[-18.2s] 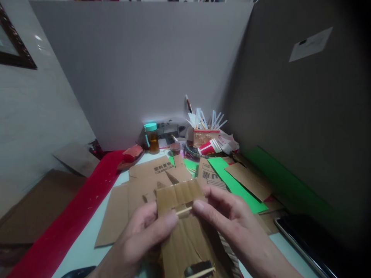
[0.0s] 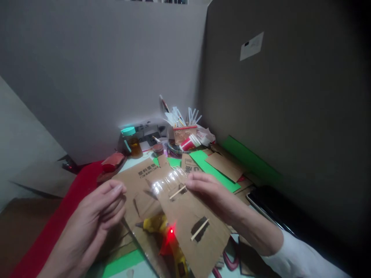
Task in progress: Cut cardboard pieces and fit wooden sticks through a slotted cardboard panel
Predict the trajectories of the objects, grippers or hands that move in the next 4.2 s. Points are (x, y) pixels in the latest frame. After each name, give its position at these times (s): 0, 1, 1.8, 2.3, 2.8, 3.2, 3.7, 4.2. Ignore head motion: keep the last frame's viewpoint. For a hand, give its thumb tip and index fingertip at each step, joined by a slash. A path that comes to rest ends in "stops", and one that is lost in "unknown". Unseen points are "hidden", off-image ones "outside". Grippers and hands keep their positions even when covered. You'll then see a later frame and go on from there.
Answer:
slotted cardboard panel with two wooden sticks: (190, 214) (190, 236) (192, 236) (190, 234) (189, 213) (190, 214) (189, 216) (167, 219)
left hand: (130, 185)/(124, 196) (155, 205)/(150, 211) (151, 199)/(152, 202) (148, 197)/(132, 225) (150, 200)/(154, 225) (169, 219)/(163, 249) unknown
right hand: (185, 184)/(189, 189) (178, 202)/(187, 207) (178, 204)/(186, 209) (179, 200)/(185, 206) (186, 178)/(190, 190) (187, 177)/(190, 189) (186, 178)/(193, 193) (187, 180)/(185, 199)

